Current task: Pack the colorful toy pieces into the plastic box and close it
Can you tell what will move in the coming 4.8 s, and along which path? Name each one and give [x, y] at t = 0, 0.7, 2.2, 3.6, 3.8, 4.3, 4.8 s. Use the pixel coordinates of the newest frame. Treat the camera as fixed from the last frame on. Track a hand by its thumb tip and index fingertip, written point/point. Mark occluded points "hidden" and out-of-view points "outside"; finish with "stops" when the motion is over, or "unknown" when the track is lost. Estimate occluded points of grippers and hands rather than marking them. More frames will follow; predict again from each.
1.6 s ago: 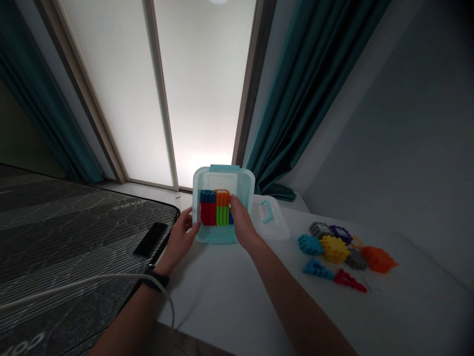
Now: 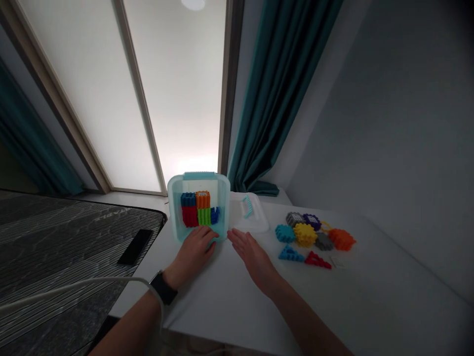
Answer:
stack of light blue toy pieces: [285, 233] [285, 233] [288, 233] [243, 248] [238, 254] [239, 255] [233, 246]
left hand: [212, 244]/[219, 241] [254, 246]/[259, 246] [284, 241]/[292, 227] [241, 264]/[244, 244] [232, 264]/[233, 254] [233, 265]/[234, 255] [202, 246]/[208, 244]
right hand: [247, 231]/[231, 229] [292, 240]/[269, 238] [352, 253]/[342, 248] [247, 258]/[240, 244] [242, 263]/[236, 251] [242, 264]/[236, 250] [237, 253]/[232, 240]

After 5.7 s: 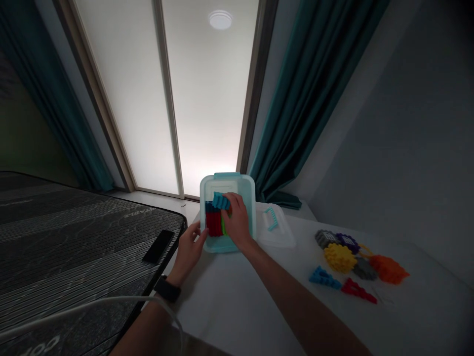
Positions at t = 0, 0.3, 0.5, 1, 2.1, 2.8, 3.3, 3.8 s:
stack of light blue toy pieces: [221, 202] [216, 196] stops
right hand: [226, 209]/[221, 196] [221, 201]/[216, 190] [218, 200]/[213, 189] [214, 202]/[217, 188] [225, 197]/[223, 189] [223, 201]/[220, 190] [226, 200]/[220, 190] [254, 232]/[250, 220]

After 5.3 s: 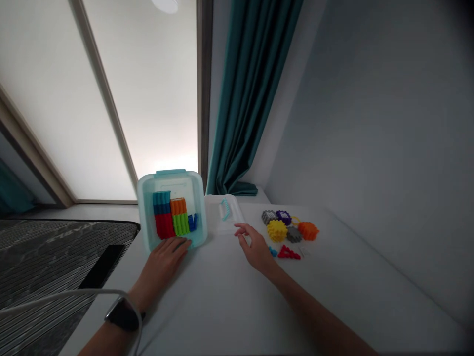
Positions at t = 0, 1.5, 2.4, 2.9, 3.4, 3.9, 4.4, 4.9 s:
translucent teal plastic box: [173, 210] [176, 201] [176, 204] stops
clear lid with teal handle: [225, 214] [225, 216] [211, 245] [196, 256] [196, 257] stops
left hand: [184, 252]/[191, 245] [193, 235]/[197, 229] [185, 242]/[193, 234] [184, 245]/[192, 237] [188, 240]/[191, 236] [193, 245]/[193, 243] stops
right hand: [240, 235]/[234, 226] [225, 245]/[217, 239] [218, 263]/[209, 261] [216, 260]/[204, 256] [221, 249]/[213, 236] [220, 252]/[212, 245] [215, 238]/[210, 232] [205, 226]/[204, 226]

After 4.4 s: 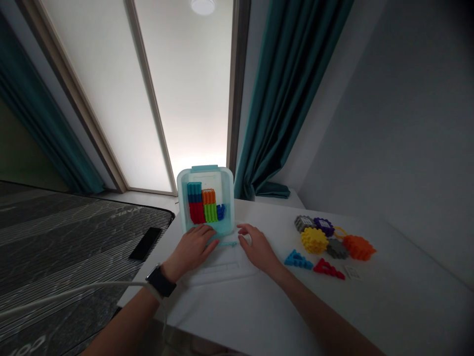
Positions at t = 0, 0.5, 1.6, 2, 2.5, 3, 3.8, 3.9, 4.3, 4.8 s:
stack of gray square toy pieces: [304, 223] [304, 223] [304, 223] [306, 222] [305, 223] [292, 219] [263, 222] [261, 223] [258, 221] [258, 219]
left hand: [217, 243]/[218, 238] [218, 240]/[219, 236] [231, 234]/[226, 233] [229, 236]/[226, 234] [227, 236]/[225, 233] [227, 236]/[226, 233] [228, 234]/[227, 234] stops
right hand: [241, 237]/[236, 229] [231, 223]/[231, 223] [325, 223]/[312, 221] [319, 233]/[300, 209] [315, 233]/[295, 208] [300, 229]/[282, 205] [270, 230]/[252, 210] [269, 232]/[250, 210] [255, 231]/[254, 207] [254, 227]/[253, 212]

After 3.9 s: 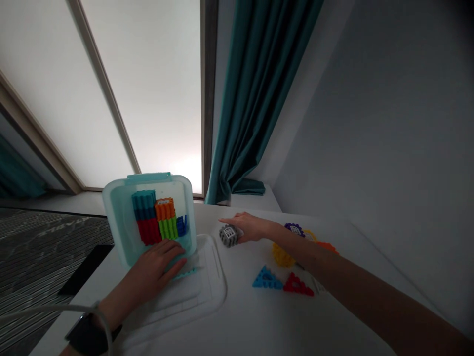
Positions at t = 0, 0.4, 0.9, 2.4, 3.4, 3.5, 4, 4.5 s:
stack of gray square toy pieces: [229, 235] [225, 234] [225, 232] [225, 234] [210, 270] [211, 270] [234, 265] [236, 264]
left hand: [183, 261]/[185, 258] [182, 261]/[185, 258] [179, 260]/[183, 259] [175, 265]/[182, 261] [171, 272]/[178, 268] stops
right hand: [237, 245]/[218, 220] [221, 248]/[223, 216] [220, 243]/[221, 222] [224, 239]/[225, 227] [207, 272]/[202, 263] [213, 269]/[203, 257] [237, 271]/[225, 248] [236, 272]/[226, 251]

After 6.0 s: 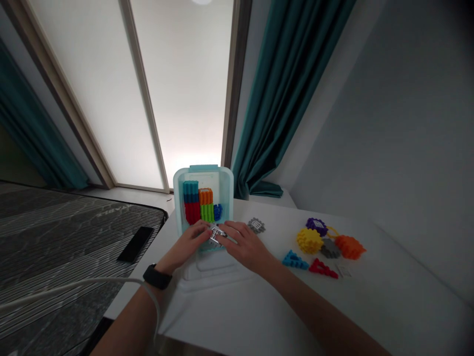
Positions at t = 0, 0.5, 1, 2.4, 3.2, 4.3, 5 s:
stack of gray square toy pieces: [218, 234] [225, 215] [206, 210] [206, 187] stops
left hand: [212, 231]/[214, 237] [202, 223]/[212, 227] [210, 245]/[217, 241] [206, 247]/[212, 245] stops
right hand: [227, 242]/[215, 238] [229, 224]/[225, 215] [215, 217]/[207, 204] [205, 192]/[208, 179] [204, 191]/[211, 182] [205, 192]/[212, 181] [207, 191]/[214, 181]

